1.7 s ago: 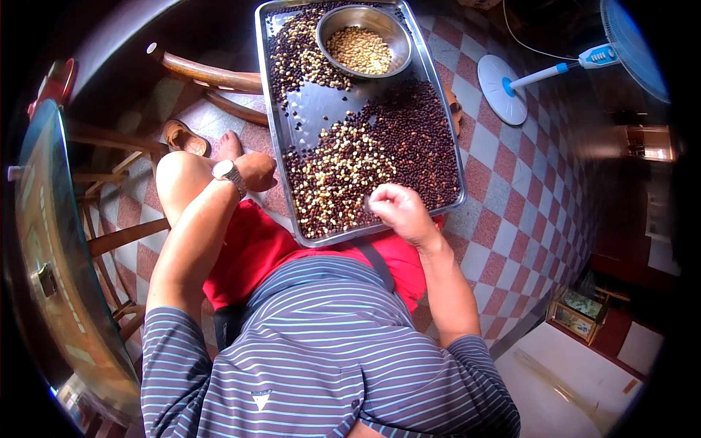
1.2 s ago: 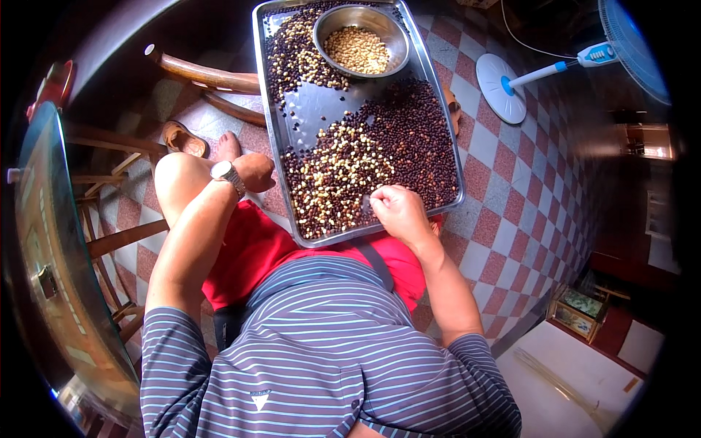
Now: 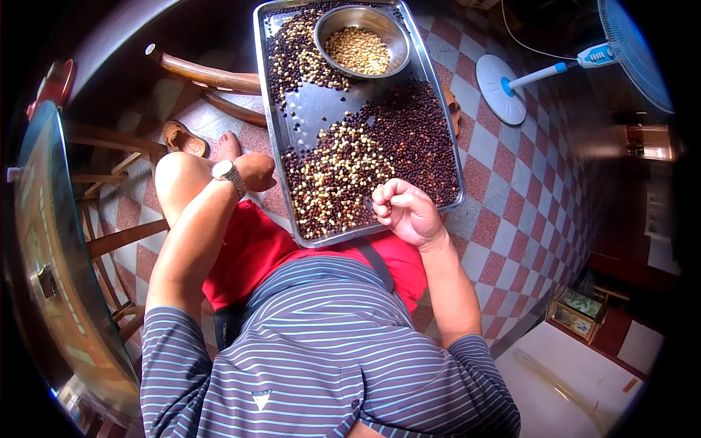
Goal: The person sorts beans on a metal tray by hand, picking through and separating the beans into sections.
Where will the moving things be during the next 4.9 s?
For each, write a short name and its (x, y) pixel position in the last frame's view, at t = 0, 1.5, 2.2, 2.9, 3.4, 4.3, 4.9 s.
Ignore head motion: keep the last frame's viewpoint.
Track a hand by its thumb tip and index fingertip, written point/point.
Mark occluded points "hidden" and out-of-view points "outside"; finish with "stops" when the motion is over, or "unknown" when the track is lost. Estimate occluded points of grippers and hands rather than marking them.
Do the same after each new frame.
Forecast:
small handful of pale yellow beans: (389, 206) (369, 201) (366, 201) (369, 198) (367, 201) (370, 201) (363, 201)
left hand: (270, 187)/(259, 161) (269, 188)/(260, 167) (270, 189)/(261, 171) (270, 189)/(262, 174) stops
right hand: (385, 195)/(385, 194) (367, 201)/(370, 202) (361, 202)/(365, 202) (369, 199)/(363, 197) (365, 201)/(367, 198) (366, 200)/(366, 201) (358, 201)/(360, 201)

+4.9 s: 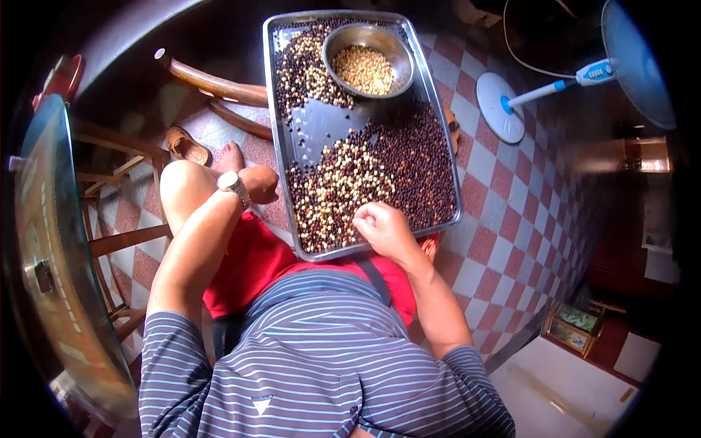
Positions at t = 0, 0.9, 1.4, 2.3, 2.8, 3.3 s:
right hand: (359, 218)/(361, 218) (451, 6)/(430, 32) (412, 90)/(400, 88) (362, 223)/(359, 215) (382, 220)/(379, 213) (377, 221)/(378, 216)

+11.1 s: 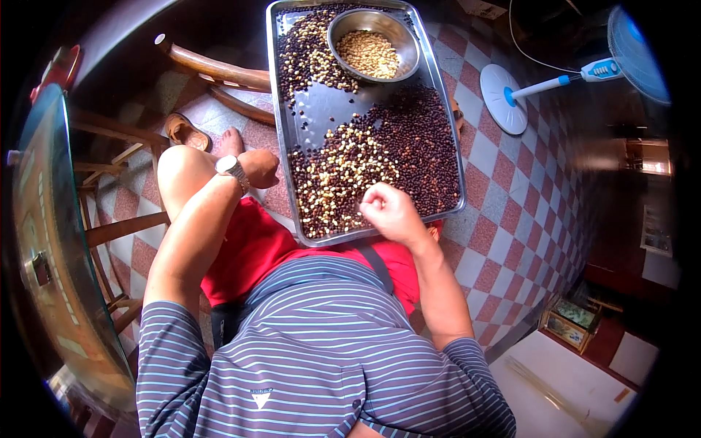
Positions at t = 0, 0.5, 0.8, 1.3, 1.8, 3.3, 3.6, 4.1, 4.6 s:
small handful of pale yellow beans: (373, 204) (362, 204) (360, 204) (378, 195) (363, 207) (355, 218) (367, 211) (377, 208) (367, 212)
left hand: (277, 207)/(268, 166) (277, 190)/(267, 178) (279, 194)/(269, 172) (279, 203)/(271, 169) (276, 205)/(270, 168) (276, 199)/(272, 166) (276, 200)/(271, 167) (275, 189)/(272, 175) (276, 193)/(272, 173)
right hand: (367, 204)/(368, 210) (362, 204)/(360, 201) (362, 205)/(357, 201) (370, 191)/(367, 195) (361, 211)/(362, 207) (349, 223)/(362, 221) (360, 216)/(374, 214) (375, 209)/(378, 210) (366, 214)/(369, 211)

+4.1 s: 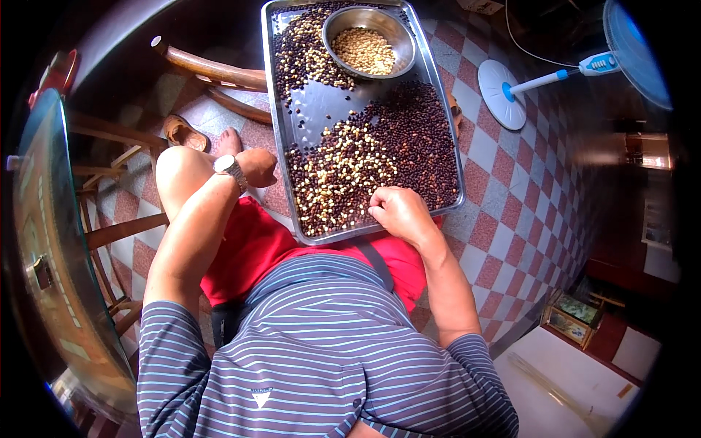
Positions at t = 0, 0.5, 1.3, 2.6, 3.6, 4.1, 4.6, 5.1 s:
small handful of pale yellow beans: (376, 205) (366, 209) (373, 204) (376, 208) (384, 209) (355, 206) (354, 207) (362, 205)
left hand: (274, 188)/(271, 174) (274, 192)/(270, 172) (276, 197)/(270, 167) (275, 203)/(267, 162) (274, 194)/(257, 150) (276, 194)/(260, 153) stops
right hand: (374, 206)/(377, 207) (365, 212)/(368, 209) (370, 210)/(366, 206) (370, 199)/(364, 199) (379, 200)/(376, 198) (353, 210)/(354, 205) (350, 210)/(353, 205) (352, 210)/(351, 212)

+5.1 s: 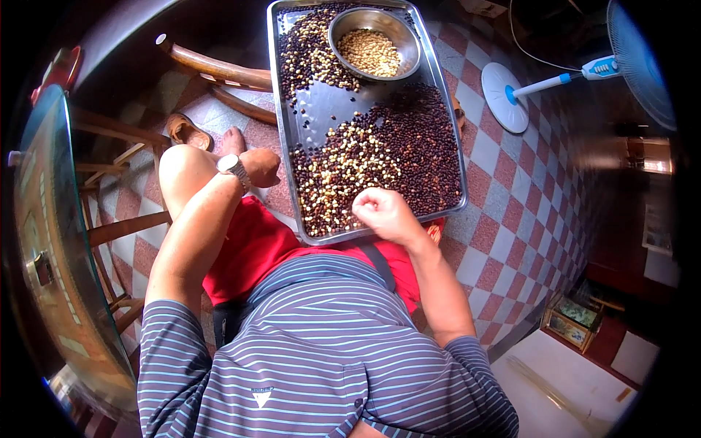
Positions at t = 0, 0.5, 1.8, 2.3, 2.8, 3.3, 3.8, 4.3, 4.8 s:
small handful of pale yellow beans: (365, 206) (359, 209) (352, 213) (349, 213) (362, 214) (360, 225) (358, 225) (362, 226) (355, 217)
left hand: (276, 194)/(264, 158) (276, 194)/(265, 160) (273, 194)/(266, 167) (273, 193)/(266, 169) (273, 193)/(266, 172) (272, 193)/(266, 174) (271, 193)/(265, 176) (272, 193)/(265, 180) (270, 193)/(263, 182)
right hand: (355, 211)/(354, 213) (360, 211)/(360, 208) (353, 217)/(352, 212) (348, 213)/(350, 212) (360, 216)/(355, 216) (359, 237)/(359, 226) (356, 236)/(357, 224) (360, 234)/(363, 226) (354, 221)/(350, 221)

